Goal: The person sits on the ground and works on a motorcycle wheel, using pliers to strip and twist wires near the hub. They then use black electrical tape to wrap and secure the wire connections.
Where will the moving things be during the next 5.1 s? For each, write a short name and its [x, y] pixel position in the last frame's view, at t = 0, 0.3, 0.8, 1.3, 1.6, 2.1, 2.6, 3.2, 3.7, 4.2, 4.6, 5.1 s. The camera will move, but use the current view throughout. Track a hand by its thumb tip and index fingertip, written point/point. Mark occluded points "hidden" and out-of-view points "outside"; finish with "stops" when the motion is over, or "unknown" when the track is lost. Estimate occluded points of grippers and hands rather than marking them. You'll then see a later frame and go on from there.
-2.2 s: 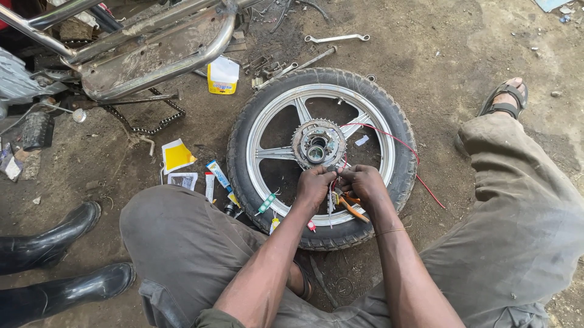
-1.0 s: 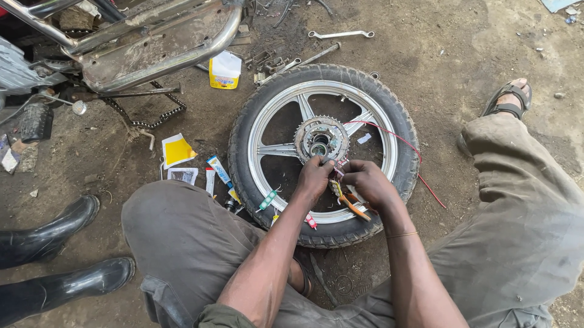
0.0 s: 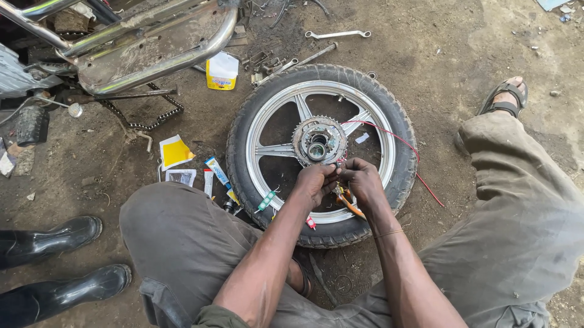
right hand: [337, 172]/[337, 170] [336, 171]/[336, 170] [336, 168]/[336, 168] [335, 170]/[338, 165] [338, 169]/[338, 172] [338, 174]/[336, 176] [335, 170]/[333, 171] [350, 157]/[349, 161] [336, 168]/[336, 174] [338, 163]/[341, 169] [333, 167]/[333, 169] [338, 176]/[335, 176]

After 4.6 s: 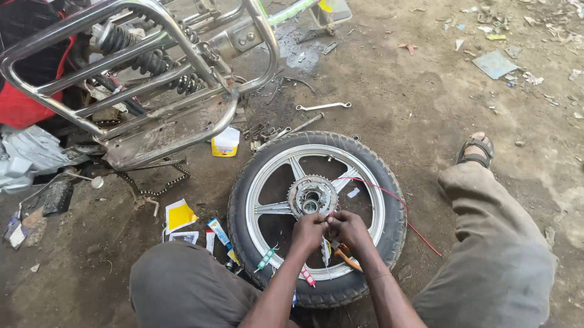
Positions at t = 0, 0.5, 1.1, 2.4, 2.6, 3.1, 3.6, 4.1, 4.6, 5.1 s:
bunch of wired coloured LED modules: [316, 253] [315, 256] [313, 255] [297, 259] [298, 260] [305, 254] [311, 257] [313, 259] [312, 254] [309, 256]
left hand: [329, 224]/[330, 222] [326, 226]/[327, 224] [322, 229]/[323, 222] [321, 234]/[323, 239] [322, 227]/[325, 236] [317, 220]/[321, 224] [326, 215]/[328, 215] [324, 216]/[327, 218] [308, 214]/[312, 215] [315, 215]/[317, 219]
right hand: [326, 219]/[328, 221] [331, 227]/[329, 227] [326, 226]/[326, 229] [323, 221]/[322, 227] [329, 219]/[329, 222] [336, 212]/[335, 209] [319, 228]/[325, 226] [325, 220]/[326, 221] [321, 219]/[325, 218] [313, 231]/[310, 229]

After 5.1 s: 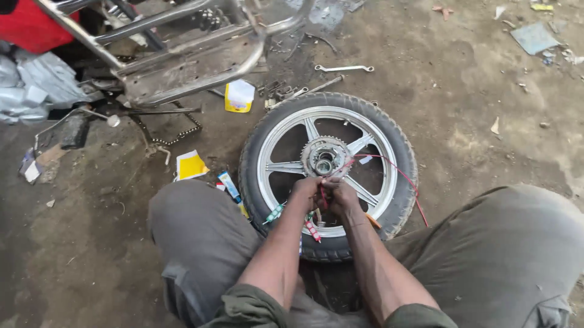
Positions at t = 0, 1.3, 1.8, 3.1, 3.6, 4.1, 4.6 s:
roll of black electrical tape: [323, 167] [340, 166] [346, 158] [331, 139] [333, 136] [319, 116] [331, 120]
left hand: [325, 179]/[326, 183] [323, 178]/[325, 182] [345, 150]/[344, 150] [336, 138]/[326, 140] [343, 142]/[340, 145] [326, 132]/[326, 121] [334, 136]/[334, 123]
right hand: [322, 193]/[319, 192] [346, 163]/[346, 161] [351, 158]/[350, 151] [345, 145]/[344, 145] [349, 139]/[347, 141] [358, 116]/[354, 128] [344, 124]/[346, 132]

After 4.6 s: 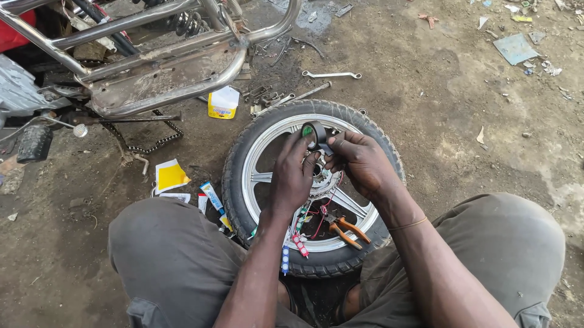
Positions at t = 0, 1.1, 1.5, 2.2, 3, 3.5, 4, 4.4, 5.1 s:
roll of black electrical tape: [313, 135] [318, 132] [316, 141] [304, 155] [299, 177] hidden hidden hidden hidden
strip of black tape: hidden hidden hidden hidden [352, 140] [331, 145] [339, 156] [336, 156] [330, 189]
left hand: [316, 152]/[316, 138] [312, 153]/[319, 135] [306, 148]/[311, 142] [303, 147]/[307, 151] [293, 181]/[290, 179] [326, 142]/[330, 137] [333, 153]/[338, 149] [330, 158]/[330, 160] [327, 195]/[324, 195]
right hand: [326, 139]/[328, 147] [320, 149]/[324, 151] [317, 150]/[318, 148] [316, 163]/[309, 167] [354, 122]/[350, 127] [331, 128]/[332, 144] [349, 130]/[342, 149] [347, 136]/[340, 145] [328, 186]/[334, 183]

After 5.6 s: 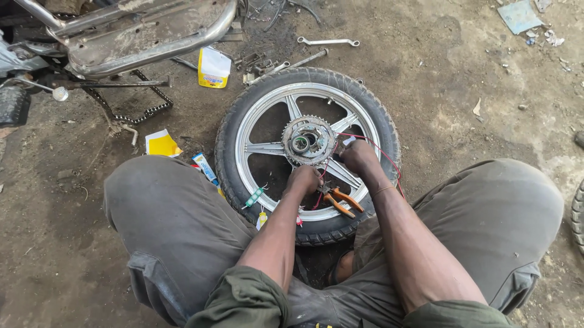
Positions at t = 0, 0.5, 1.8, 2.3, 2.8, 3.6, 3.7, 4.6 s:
bunch of wired coloured LED modules: [301, 202] [305, 190] [300, 189] [302, 188] [300, 189] [301, 187] [302, 185] [301, 190]
strip of black tape: [339, 151] [336, 149] [318, 152] [321, 154] [319, 153] [322, 152] [321, 150] hidden
left hand: [322, 183]/[322, 179] [319, 157]/[319, 154] [318, 154]/[315, 153] [319, 153]/[321, 154] [316, 155]/[314, 153] [316, 148]/[316, 147] [316, 148]/[315, 147] [317, 154]/[315, 153]
right hand: [340, 157]/[342, 154] [337, 154]/[335, 155] [315, 156]/[313, 153] [319, 155]/[318, 155] [319, 152]/[320, 155] [324, 150]/[326, 149] [323, 148]/[323, 148] [324, 151]/[319, 150]

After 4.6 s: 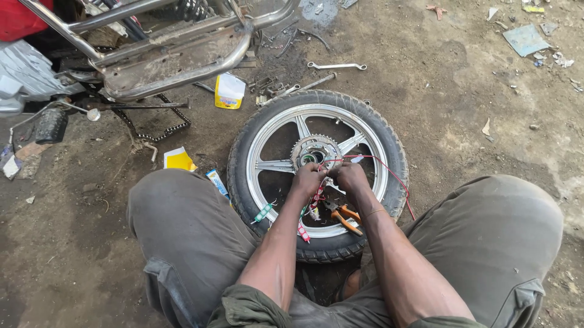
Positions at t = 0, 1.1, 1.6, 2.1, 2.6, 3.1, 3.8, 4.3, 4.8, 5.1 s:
strip of black tape: hidden [331, 172] [324, 162] [331, 169] hidden hidden hidden hidden hidden hidden
left hand: [326, 171]/[324, 171] [335, 178]/[332, 177] [330, 170]/[327, 171] [334, 171]/[328, 171] [337, 179]/[334, 174] [333, 173]/[332, 170] [329, 169]/[328, 167] [330, 166]/[328, 167] [320, 164]/[323, 171] [331, 169]/[331, 172]
right hand: [332, 169]/[328, 167] [335, 171]/[338, 171] [335, 171]/[334, 170] [334, 171]/[336, 171] [336, 179]/[334, 183] [333, 172]/[333, 170] [334, 164]/[335, 165] [327, 165]/[331, 169] [323, 173]/[324, 173] [337, 169]/[335, 170]

